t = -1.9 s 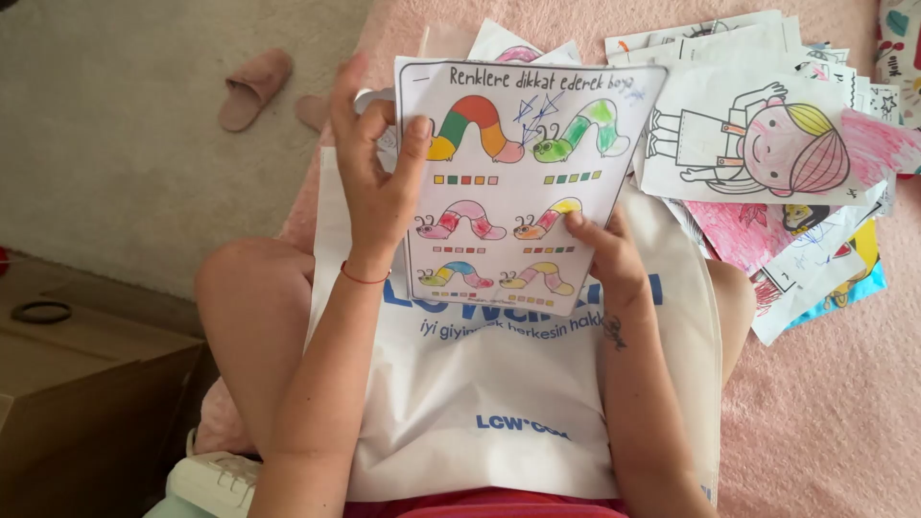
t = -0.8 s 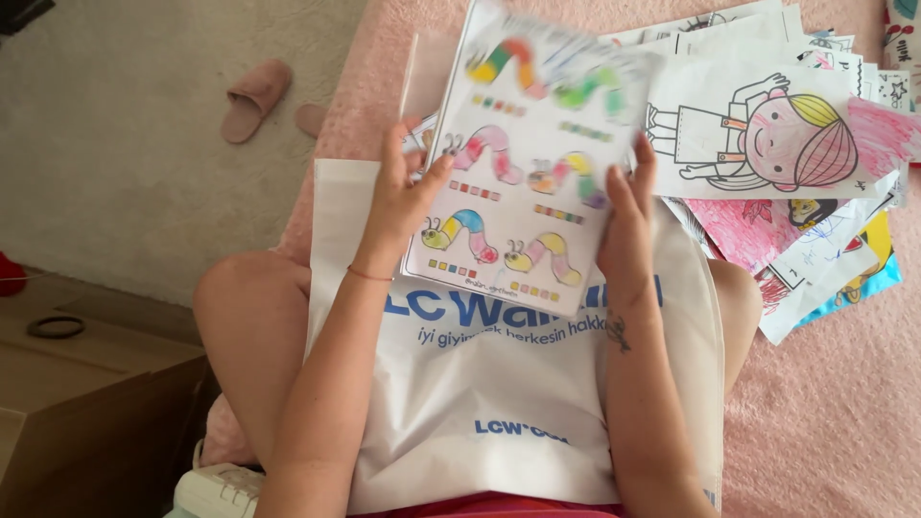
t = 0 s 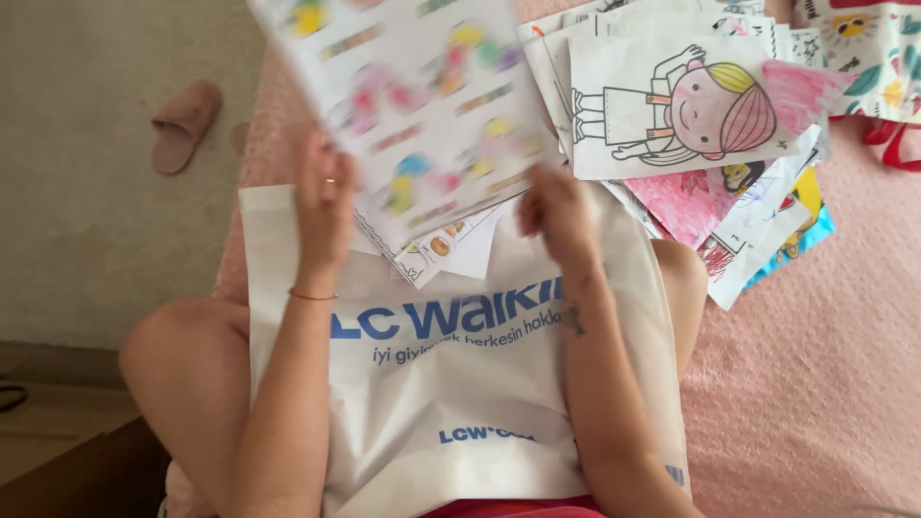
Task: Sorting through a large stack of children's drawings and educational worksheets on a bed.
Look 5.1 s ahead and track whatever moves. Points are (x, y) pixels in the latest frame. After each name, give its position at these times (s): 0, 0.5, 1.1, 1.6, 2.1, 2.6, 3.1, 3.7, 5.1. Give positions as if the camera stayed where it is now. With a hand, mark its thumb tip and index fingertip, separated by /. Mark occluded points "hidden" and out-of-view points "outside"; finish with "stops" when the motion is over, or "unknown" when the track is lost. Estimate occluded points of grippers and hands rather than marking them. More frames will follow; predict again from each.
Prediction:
caterpillar coloring worksheet: (410, 101) (704, 115) (690, 131) stops
worksheet packet with apple pattern cover: (439, 242) (446, 166) (439, 149) (427, 145) (430, 153) (430, 155) (444, 177) (444, 187) (446, 188)
left hand: (358, 165)/(340, 131) (421, 302)/(454, 241) (441, 283)/(460, 255) (454, 283)/(460, 243) (389, 291)/(376, 195) (420, 275)/(397, 197) (351, 188)/(347, 197) (256, 196)/(153, 157) (422, 314)/(400, 207)
right hand: (531, 173)/(524, 198) (638, 166)/(628, 156) (507, 199)/(521, 183) (479, 221)/(482, 221) (515, 187)/(515, 176) (495, 192)/(516, 173) (538, 190)/(533, 175) (510, 227)/(535, 217) (529, 213)/(536, 210)

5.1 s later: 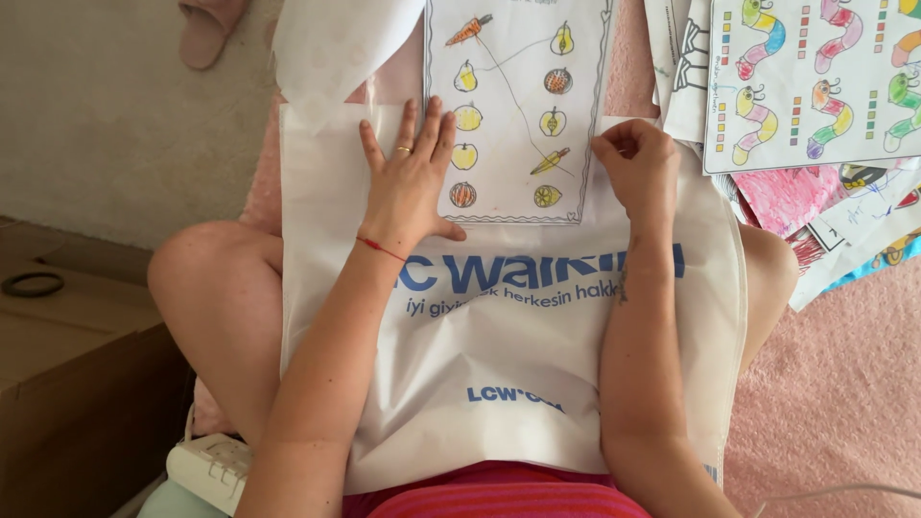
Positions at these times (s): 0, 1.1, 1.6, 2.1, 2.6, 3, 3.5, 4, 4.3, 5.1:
worksheet packet with apple pattern cover: (512, 98) (518, 92) (517, 93) (513, 81) (507, 77) (514, 85) (529, 76) (512, 89) (509, 105) (496, 110)
left hand: (458, 243)/(448, 115) (457, 246)/(446, 113) (458, 246)/(447, 115) (459, 240)/(452, 118) (464, 234)/(471, 118) (456, 224)/(477, 135) (475, 201)/(495, 160) (245, 43)/(238, 23) (196, 63)/(120, 55) (436, 177)/(429, 106)
right hand: (598, 141)/(606, 139) (608, 126)/(605, 118) (606, 125)/(603, 119) (603, 130)/(600, 118) (596, 127)/(597, 114) (600, 128)/(602, 96) (608, 126)/(614, 86) (554, 144)/(613, 114) (554, 147)/(619, 101) (569, 126)/(577, 128)

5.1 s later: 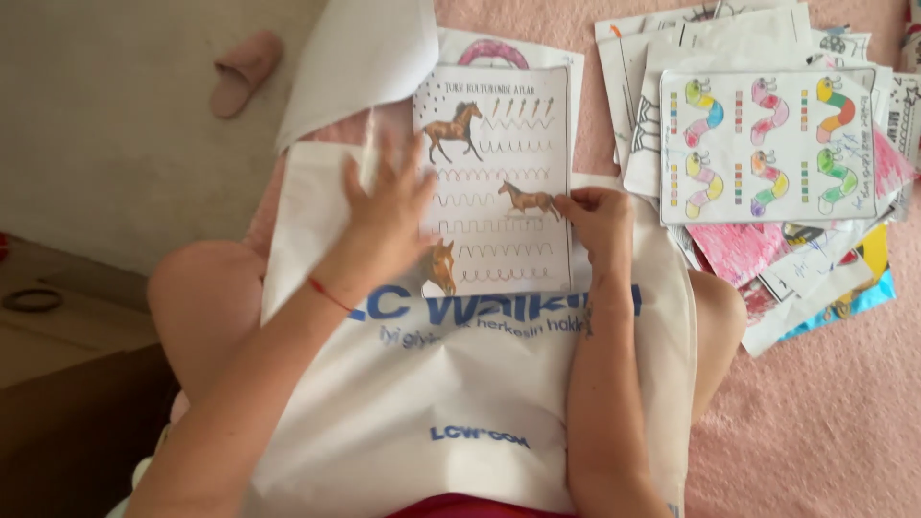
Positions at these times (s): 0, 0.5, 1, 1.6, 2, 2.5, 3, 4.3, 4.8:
worksheet packet with apple pattern cover: (494, 180) (494, 182) (498, 193) (494, 196) (494, 191) (490, 184) (490, 182) (531, 178) (478, 190)
left hand: (434, 236)/(433, 174) (442, 299)/(450, 195) (441, 225)/(418, 176) (443, 203)/(439, 205) (432, 193)/(422, 203) (426, 185)/(420, 189) (426, 184)/(421, 189) (462, 237)/(481, 183) (331, 150)/(354, 150)
right hand: (559, 198)/(567, 200) (562, 208)/(563, 209) (566, 218)/(579, 203) (565, 215)/(572, 209) (565, 216)/(572, 211) (568, 202)/(568, 195) (568, 199)/(569, 192) (640, 191)/(639, 159) (518, 236)/(558, 210)

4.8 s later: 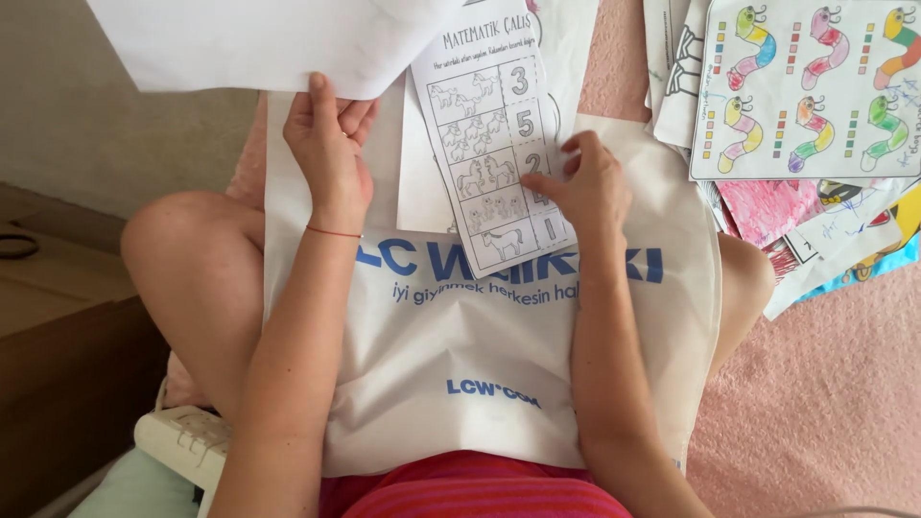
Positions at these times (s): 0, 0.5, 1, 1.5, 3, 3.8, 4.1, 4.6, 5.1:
worksheet packet with apple pattern cover: (482, 129) (477, 138) (475, 141) (478, 137) (505, 120) (491, 84) (508, 66) (476, 57) (886, 10)
left hand: (314, 76)/(341, 77) (295, 69)/(329, 82) (304, 68)/(333, 91) (300, 68)/(328, 81) (364, 45)/(375, 72) (357, 42)/outside (419, 60)/(422, 44) (390, 53)/(392, 48) (480, 176)/(482, 109)
right hand: (523, 183)/(568, 154) (538, 177)/(559, 163) (514, 177)/(547, 159) (544, 146)/(560, 102) (553, 211)/(545, 131) (540, 153)/(537, 126) (550, 136)/(550, 108) (556, 150)/(546, 124) (766, 98)/(766, 107)

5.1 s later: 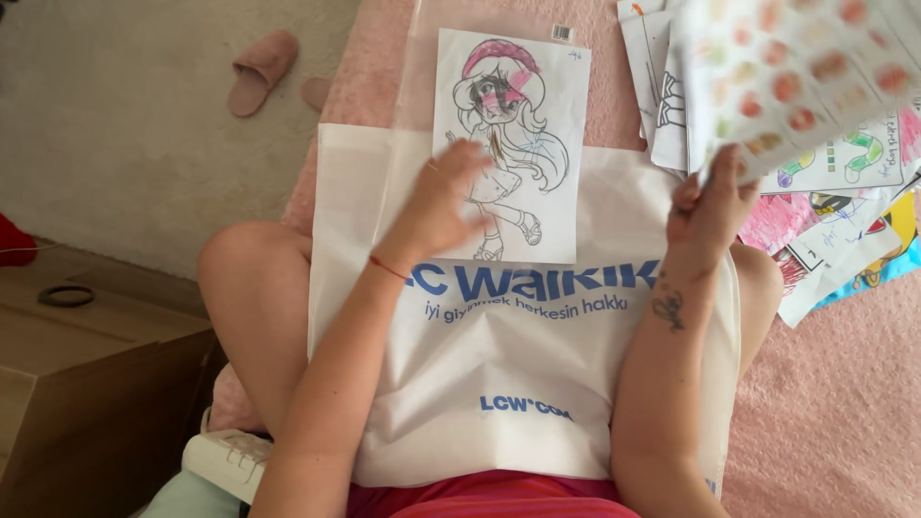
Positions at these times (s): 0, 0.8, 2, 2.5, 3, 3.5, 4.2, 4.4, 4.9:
worksheet packet with apple pattern cover: (799, 72) (824, 85) stops
coloring page of girl with pink hat: (508, 147) (515, 152) (531, 107) (530, 107) (529, 106) (528, 106) (561, 88) (430, 141) (520, 154)
left hand: (493, 221)/(491, 166) (507, 273)/(510, 215) (449, 156)/(453, 157) (447, 154)/(452, 155) (447, 155)/(452, 156) (447, 155)/(452, 155) (447, 158)/(420, 104) (383, 163)/(424, 139) (459, 161)/(421, 104)
right hand: (730, 147)/(733, 154) (577, 188)/(583, 187) (612, 151)/(607, 146) (610, 150)/(604, 145) (610, 149)/(604, 146) (609, 149)/(603, 143) (601, 172)/(596, 155) (497, 219)/(473, 198) (618, 174)/(611, 163)

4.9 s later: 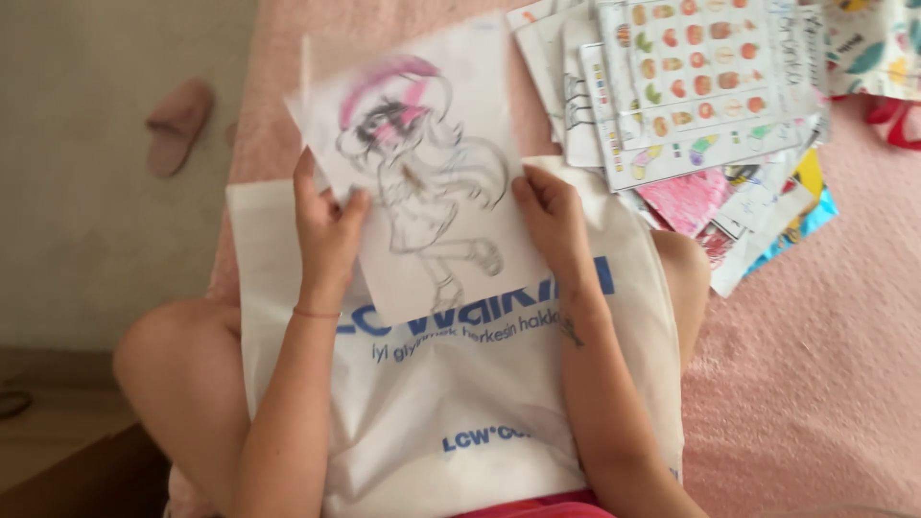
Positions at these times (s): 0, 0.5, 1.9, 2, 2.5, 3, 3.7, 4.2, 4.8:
caterpillar coloring worksheet: (698, 150) (698, 150) (698, 150) (698, 150) (698, 150) (698, 150) (644, 69) (639, 68) (450, 126)
worksheet packet with apple pattern cover: (708, 65) (712, 55) (462, 207) (457, 224) (430, 206) (434, 199) (457, 188) (455, 195) (407, 290)
coloring page of girl with pink hat: (424, 176) (429, 181) (410, 54) stops
left hand: (366, 194)/(315, 146) (369, 192)/(318, 138) (380, 180)/(287, 137) (367, 172)/(289, 125) (255, 71)/(273, 54) (333, 120)/(296, 77) (352, 151)/(360, 145) (372, 170)/(375, 160) (342, 169)/(369, 154)
right hand: (522, 176)/(514, 167) (614, 132)/(669, 99) (509, 154)/(497, 156) (503, 156)/(495, 155) (573, 112)/(589, 98) (581, 134)/(593, 121) (622, 115)/(740, 102) (682, 100)/(690, 102) (526, 115)/(518, 118)

